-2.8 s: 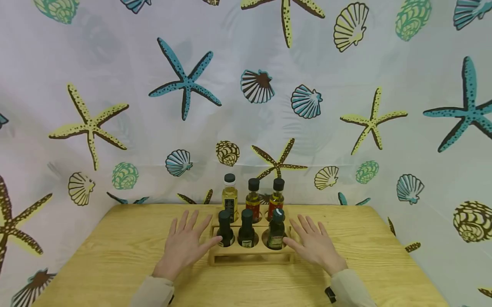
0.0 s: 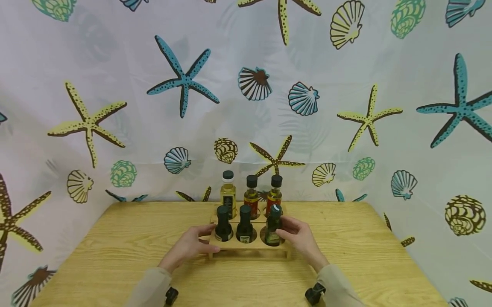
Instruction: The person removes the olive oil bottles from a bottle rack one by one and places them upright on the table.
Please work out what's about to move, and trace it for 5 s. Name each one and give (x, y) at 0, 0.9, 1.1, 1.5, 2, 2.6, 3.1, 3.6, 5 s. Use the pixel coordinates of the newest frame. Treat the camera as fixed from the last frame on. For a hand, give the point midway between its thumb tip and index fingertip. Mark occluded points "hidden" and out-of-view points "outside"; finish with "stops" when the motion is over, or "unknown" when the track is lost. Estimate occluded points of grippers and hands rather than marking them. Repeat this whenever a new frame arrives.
green olive oil bottle: (273, 227) (273, 227) (273, 227) (273, 227) (274, 225) (275, 225) (276, 220) (283, 213) (302, 205)
right hand: (262, 216) (263, 224) (263, 224) (261, 214) (258, 213) (259, 212) (262, 206) (271, 199) (286, 191)

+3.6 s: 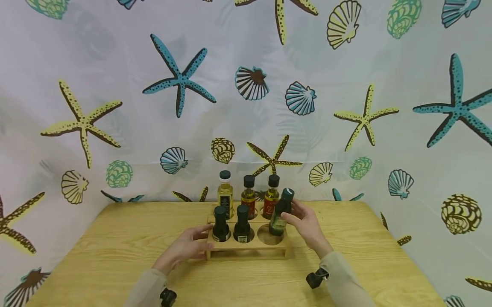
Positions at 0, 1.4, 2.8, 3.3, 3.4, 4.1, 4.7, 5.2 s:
green olive oil bottle: (281, 213) (299, 205) stops
right hand: (268, 199) (283, 191) (286, 189) (286, 189) (286, 190) (287, 190) (290, 191) (288, 197)

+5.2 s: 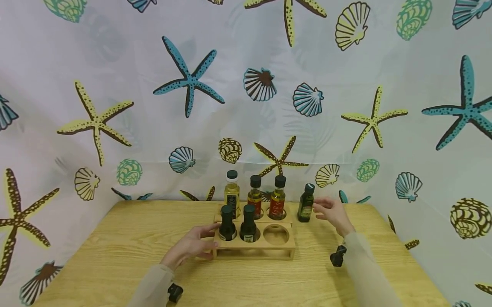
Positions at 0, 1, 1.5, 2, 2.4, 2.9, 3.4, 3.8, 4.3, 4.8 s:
right hand: (294, 197) (277, 206) (265, 211) (256, 215) (250, 219) (242, 219) (236, 215) (233, 214) (235, 211) (237, 206)

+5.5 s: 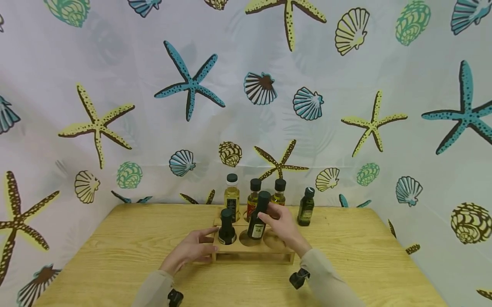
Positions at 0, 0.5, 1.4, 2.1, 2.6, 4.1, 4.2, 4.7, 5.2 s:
dark olive oil bottle with white label: (259, 216) (272, 213) (292, 212) (307, 211) (315, 210) (326, 210) stops
right hand: (244, 203) (257, 200) (276, 199) (288, 198) (297, 196) (309, 196) stops

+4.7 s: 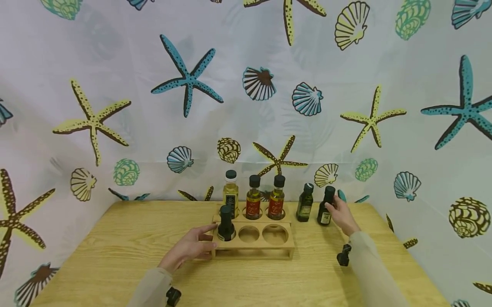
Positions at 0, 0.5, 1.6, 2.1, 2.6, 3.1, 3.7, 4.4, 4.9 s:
right hand: (309, 193) (310, 193) (311, 193) (314, 196) (309, 198) (299, 198) (282, 202) (263, 210) (250, 215)

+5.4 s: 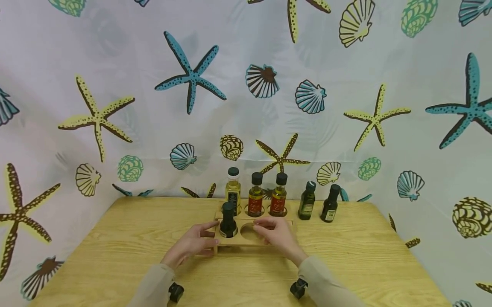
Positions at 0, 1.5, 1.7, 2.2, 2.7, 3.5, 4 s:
dark olive oil bottle with white label: (228, 221) (228, 221) (228, 221) (231, 220) (233, 214) (256, 209) (262, 211)
right hand: (240, 217) (217, 212) (216, 212) (218, 209) (221, 201) (245, 194) (247, 197)

